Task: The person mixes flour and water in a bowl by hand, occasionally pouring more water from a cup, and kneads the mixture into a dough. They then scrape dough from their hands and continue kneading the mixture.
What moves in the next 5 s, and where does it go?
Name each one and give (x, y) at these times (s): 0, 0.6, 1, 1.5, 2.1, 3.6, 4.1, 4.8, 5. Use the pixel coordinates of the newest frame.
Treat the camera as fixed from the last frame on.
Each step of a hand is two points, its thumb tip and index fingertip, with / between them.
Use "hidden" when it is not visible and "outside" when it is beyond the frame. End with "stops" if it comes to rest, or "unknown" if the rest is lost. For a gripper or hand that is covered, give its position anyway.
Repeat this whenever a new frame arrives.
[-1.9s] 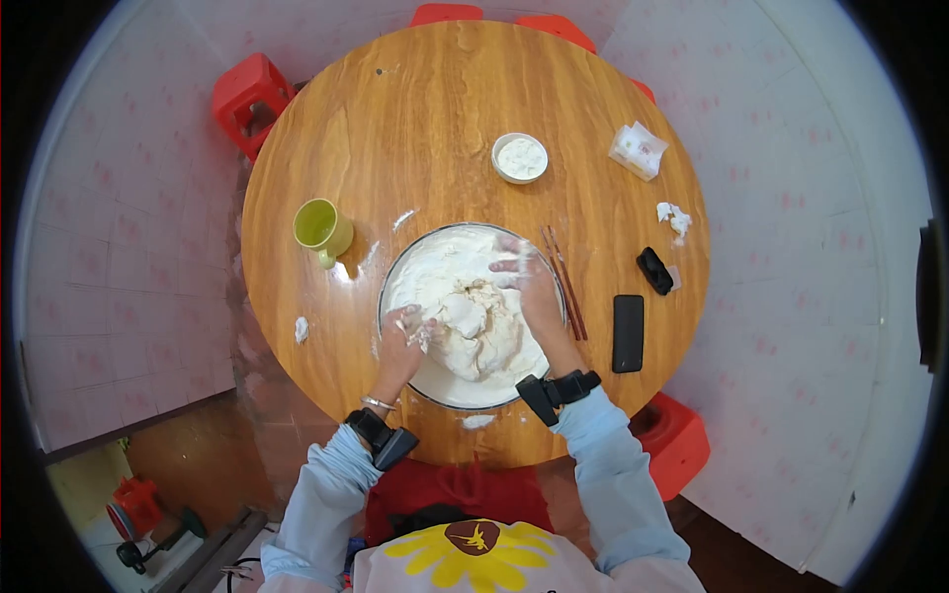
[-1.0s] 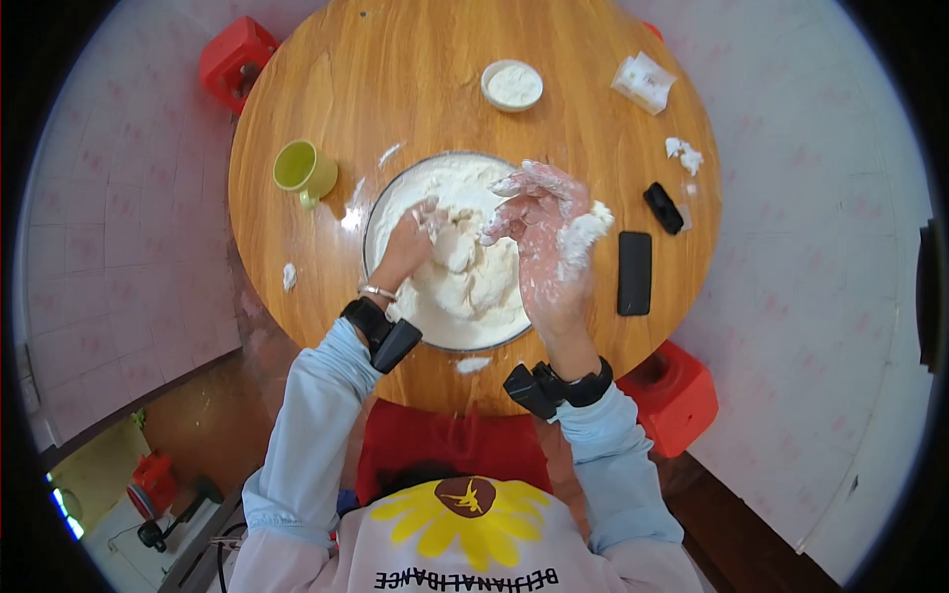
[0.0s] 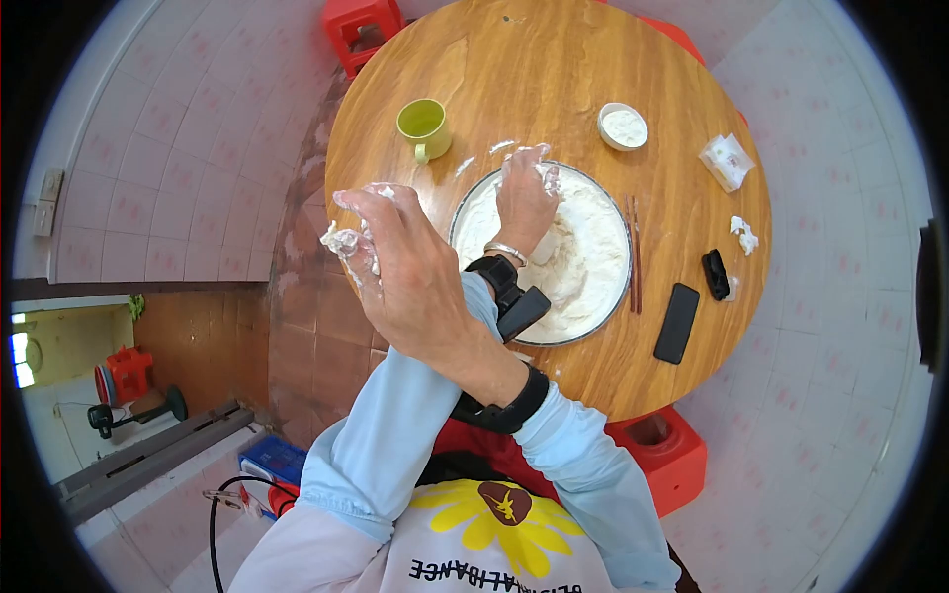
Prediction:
lump of dough: (558, 259) (558, 259) (558, 259) (558, 259) (558, 259) (557, 246) (543, 263) (550, 224) (547, 230)
left hand: (552, 171)/(540, 149) (535, 193)/(541, 170) (527, 191)/(535, 175) (524, 181)/(536, 162) (525, 177)/(533, 158) (549, 228)/(540, 217) (517, 303)/(533, 261) (534, 230)/(539, 193) (516, 223)/(524, 190)
right hand: (356, 241)/(354, 194) (327, 259)/(325, 211) (276, 240)/(268, 217) (319, 245)/(319, 211) (274, 131)/(275, 115) (579, 224)/(572, 226) (534, 288)/(551, 271) (563, 218)/(572, 218) (569, 222)/(578, 218)

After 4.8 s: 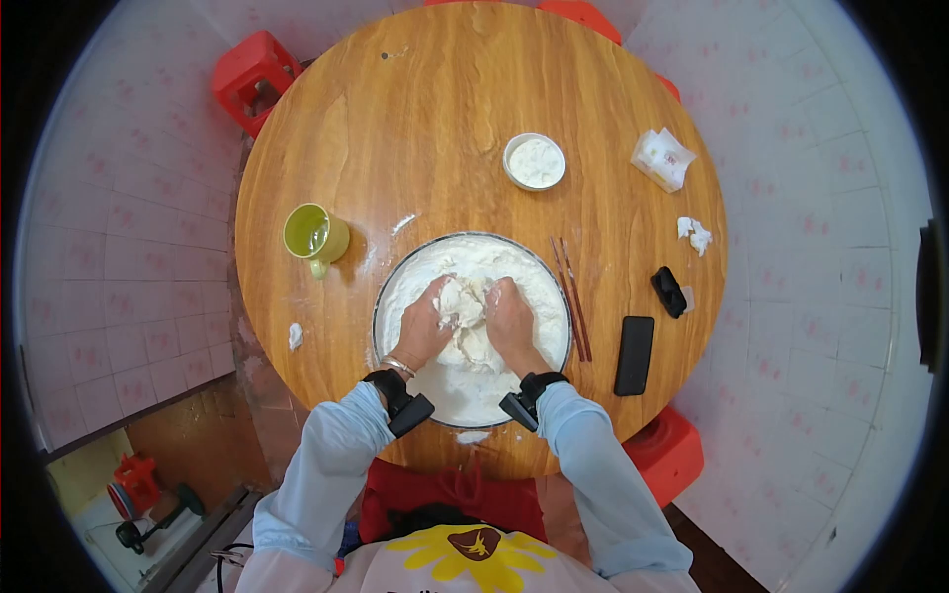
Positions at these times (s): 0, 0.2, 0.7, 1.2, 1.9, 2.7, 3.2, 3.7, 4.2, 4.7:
lump of dough: (469, 316) (468, 320) (466, 325) (462, 333) (464, 332) stops
left hand: (455, 319)/(450, 279) (435, 316)/(434, 279) (445, 333)/(432, 289) (447, 360)/(427, 302) (454, 363)/(457, 330) (453, 365)/(459, 349) (448, 364)/(459, 349) (438, 344)/(443, 328) (410, 349)/(406, 333) (414, 350)/(412, 330)
right hand: (484, 297)/(494, 293) (492, 296)/(502, 287) (479, 356)/(482, 321) (479, 346)/(481, 315) (477, 335)/(480, 319) (485, 299)/(493, 286) (485, 300)/(496, 286) (505, 314)/(502, 299) (470, 270)/(459, 265) (539, 337)/(535, 330)

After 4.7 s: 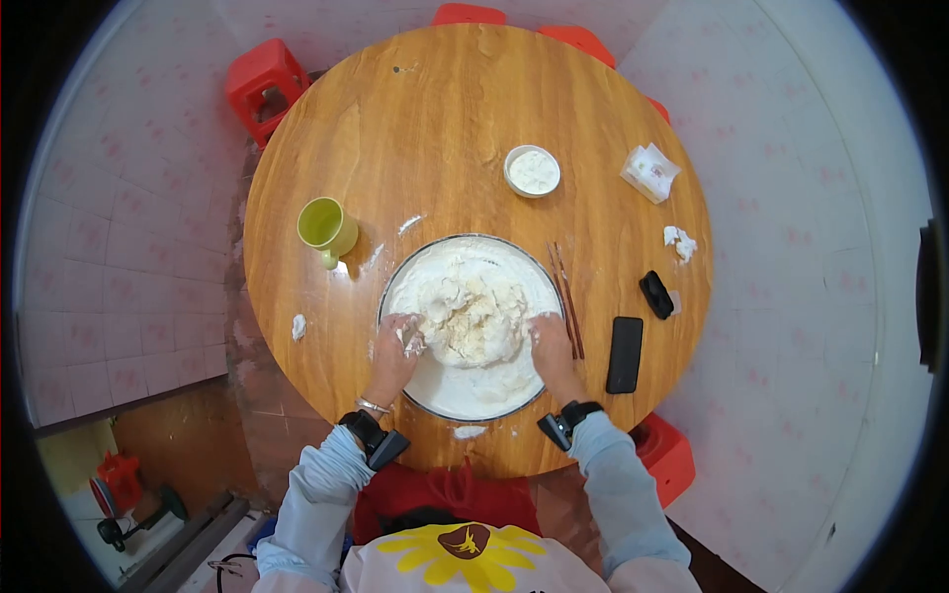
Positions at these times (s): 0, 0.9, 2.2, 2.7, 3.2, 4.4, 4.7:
left hand: (417, 340)/(415, 319) (419, 348)/(408, 323) (409, 366)/(408, 354) (401, 396)/(397, 390) (396, 395)/(391, 392) (447, 383)/(446, 361) (455, 378)/(459, 369)
right hand: (535, 332)/(531, 325) (512, 370)/(519, 360) (456, 379)/(456, 368) (392, 317)/(393, 306) (411, 374)/(409, 368) (473, 386)/(481, 379) (459, 377)/(463, 371)

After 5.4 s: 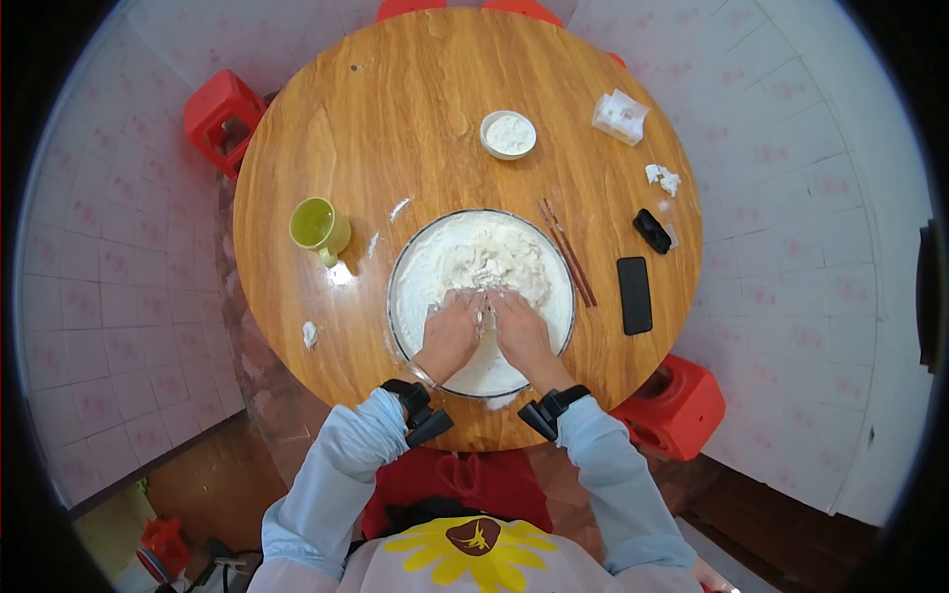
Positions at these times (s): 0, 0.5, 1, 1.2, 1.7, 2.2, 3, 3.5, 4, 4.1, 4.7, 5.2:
green plastic mug: (320, 230) (320, 230) (320, 230) (320, 230) (320, 230) (320, 230) (380, 266) (446, 285) (443, 275) (442, 274) (439, 269) (425, 262)
left hand: (479, 319)/(479, 301) (473, 320)/(476, 303) (474, 284)/(480, 270) (471, 294)/(479, 281) (431, 304)/(429, 299) (338, 263)/(335, 258) (394, 313)/(393, 328) (453, 340)/(432, 337) (457, 332)/(434, 321) (456, 332)/(434, 320) (456, 326)/(433, 317) (433, 313)/(420, 314)
right hand: (502, 312)/(495, 292) (507, 290)/(499, 277) (515, 321)/(501, 307) (516, 317)/(502, 304) (511, 306)/(507, 296) (530, 340)/(529, 320) (536, 354)/(537, 339) (544, 365)/(546, 352) (543, 370)/(545, 357) (543, 370)/(544, 359) stops

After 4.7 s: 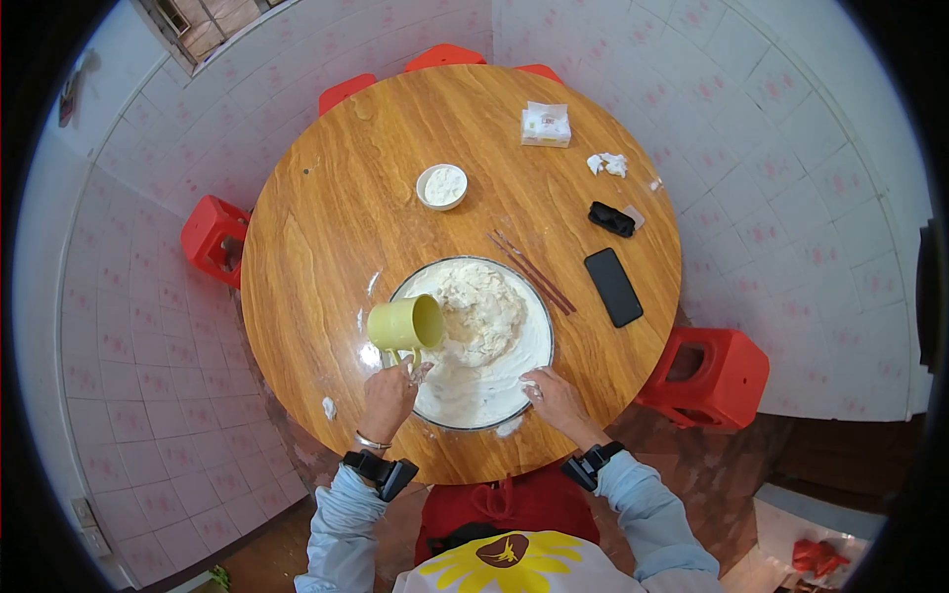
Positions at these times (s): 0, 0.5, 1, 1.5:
green plastic mug: (405, 325) (395, 321) (327, 330) (325, 341)
left hand: (428, 369)/(411, 366) (410, 363)/(403, 367) (341, 348)/(354, 360) (350, 364)/(354, 359)
right hand: (528, 390)/(526, 379) (523, 390)/(522, 380) (503, 379)/(502, 371) (465, 393)/(456, 381)

